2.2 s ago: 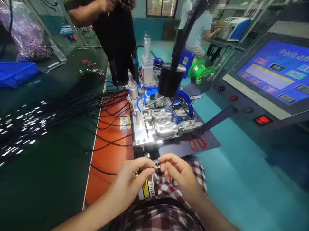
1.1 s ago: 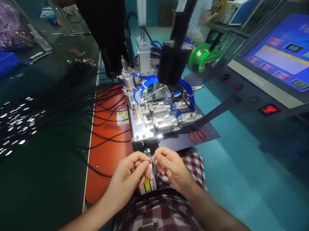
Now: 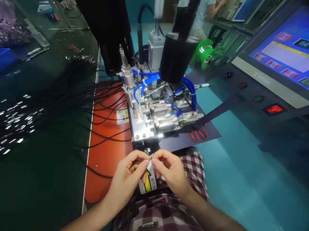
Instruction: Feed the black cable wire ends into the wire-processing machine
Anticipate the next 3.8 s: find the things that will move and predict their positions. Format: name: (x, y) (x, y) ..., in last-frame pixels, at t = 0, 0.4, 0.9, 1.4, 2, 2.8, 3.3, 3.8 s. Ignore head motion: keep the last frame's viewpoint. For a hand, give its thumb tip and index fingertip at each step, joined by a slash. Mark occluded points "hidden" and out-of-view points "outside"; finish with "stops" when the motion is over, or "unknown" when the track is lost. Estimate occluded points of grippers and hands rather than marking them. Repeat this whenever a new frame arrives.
black cable with colored wire ends: (150, 158) (149, 161) (150, 159) (151, 160) (154, 168) (151, 163) stops
left hand: (151, 160)/(150, 162) (149, 157)/(147, 163) (148, 160)/(149, 161) (150, 161)/(149, 161) (155, 168)/(151, 167) (152, 161)/(151, 167) stops
right hand: (151, 160)/(154, 163) (149, 164)/(151, 171) (156, 155)/(156, 160) (154, 155)/(155, 161) (152, 160)/(156, 168) (152, 163)/(154, 166) (152, 161)/(154, 164) (151, 160)/(153, 164)

